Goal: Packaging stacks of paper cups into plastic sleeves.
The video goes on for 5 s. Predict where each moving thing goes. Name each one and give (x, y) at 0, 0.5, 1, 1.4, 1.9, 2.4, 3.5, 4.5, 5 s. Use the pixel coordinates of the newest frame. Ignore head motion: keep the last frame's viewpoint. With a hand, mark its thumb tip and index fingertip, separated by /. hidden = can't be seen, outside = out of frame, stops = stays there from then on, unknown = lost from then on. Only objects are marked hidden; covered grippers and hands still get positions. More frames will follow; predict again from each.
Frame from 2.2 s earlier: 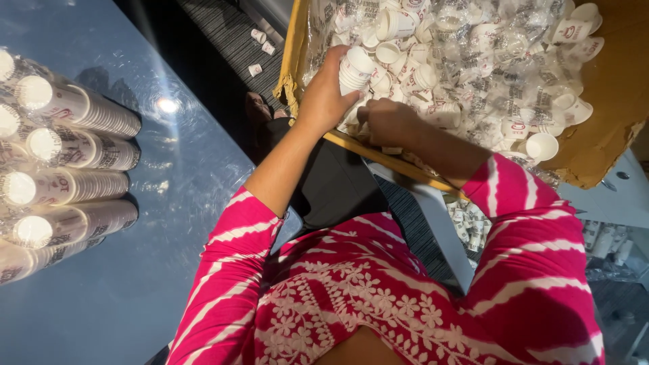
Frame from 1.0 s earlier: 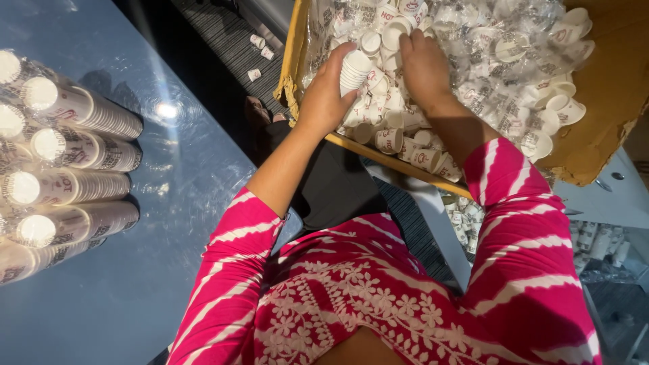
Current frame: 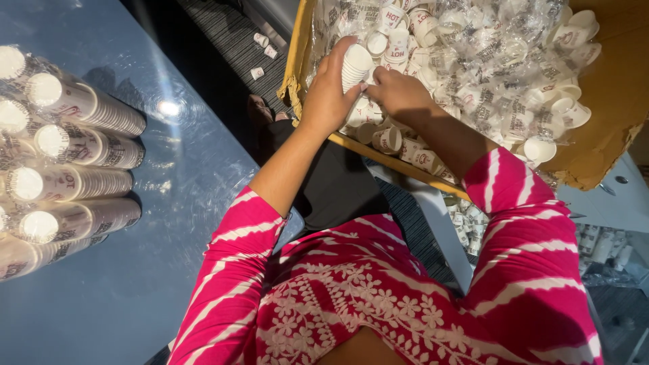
left hand: (364, 88)/(354, 38) (368, 95)/(350, 33) (364, 89)/(347, 40) (363, 99)/(355, 55) (363, 89)/(349, 47) (357, 93)/(345, 52) stops
right hand: (372, 88)/(377, 83) (377, 69)/(377, 48) (382, 84)/(396, 48) (389, 82)/(364, 49) (376, 111)/(371, 107) (400, 58)/(397, 45) (377, 73)/(372, 46) (391, 55)/(389, 38) (407, 82)/(403, 82)

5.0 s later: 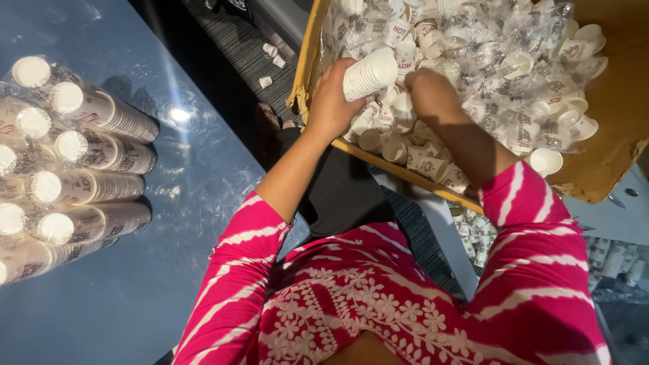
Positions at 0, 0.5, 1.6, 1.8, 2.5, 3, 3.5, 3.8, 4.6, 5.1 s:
stack of white paper cups: (368, 75) (377, 93) (379, 89) (376, 106) (365, 73) (369, 73) (374, 78) (383, 82) (376, 73) (386, 70)
white printed paper cup: hidden hidden hidden hidden hidden (413, 85) (433, 40) hidden hidden hidden
left hand: (370, 100)/(353, 61) (373, 116)/(370, 74) (370, 113)/(369, 72) (366, 121)/(375, 88) (365, 98)/(352, 59) (368, 100)/(357, 61) (369, 103)/(361, 62) (375, 111)/(371, 69) (372, 104)/(358, 66) (375, 97)/(361, 59)
right hand: (415, 90)/(411, 90) (394, 77)/(391, 70) (415, 74)/(404, 56) (400, 92)/(375, 58) (366, 145)/(363, 137) (414, 103)/(417, 75) (431, 58)/(443, 28) (399, 78)/(406, 43) (433, 62)/(436, 59) (402, 67)/(416, 42)

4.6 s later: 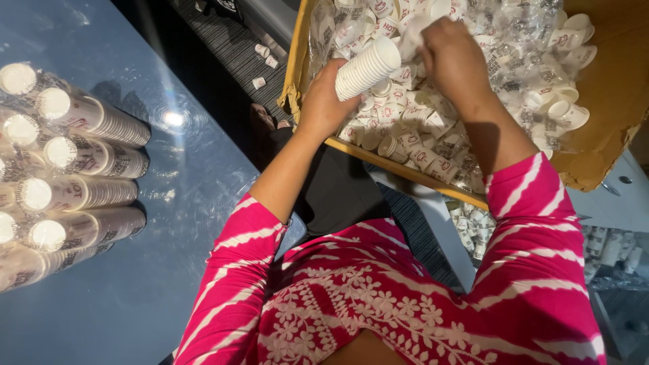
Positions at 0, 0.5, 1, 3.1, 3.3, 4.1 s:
stack of white paper cups: (366, 69) (375, 65) (373, 53) hidden hidden (346, 80)
left hand: (363, 100)/(348, 62) (366, 92)/(351, 55) (354, 91)/(355, 69) (262, 331)/(256, 314) (290, 316)/(288, 300) (354, 166)/(297, 87)
right hand: (423, 56)/(426, 53) (392, 62)/(404, 36) (362, 84)/(399, 13) unknown

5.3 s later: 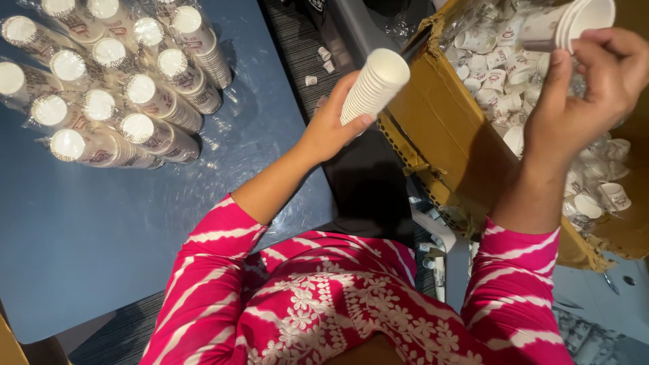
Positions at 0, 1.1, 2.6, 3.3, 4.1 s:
stack of white paper cups: (373, 89) (451, 90) (473, 118) stops
white printed paper cup: hidden hidden (511, 113) (538, 102) hidden
left hand: (371, 116)/(366, 72) (449, 116)/(445, 76) (456, 142)/(487, 97) (456, 141)/(484, 91) (455, 77)/(456, 43)
right hand: (540, 64)/(555, 49) (405, 188)/(410, 145) (498, 132)/(516, 127) (535, 121)/(571, 103) (440, 134)/(513, 96)

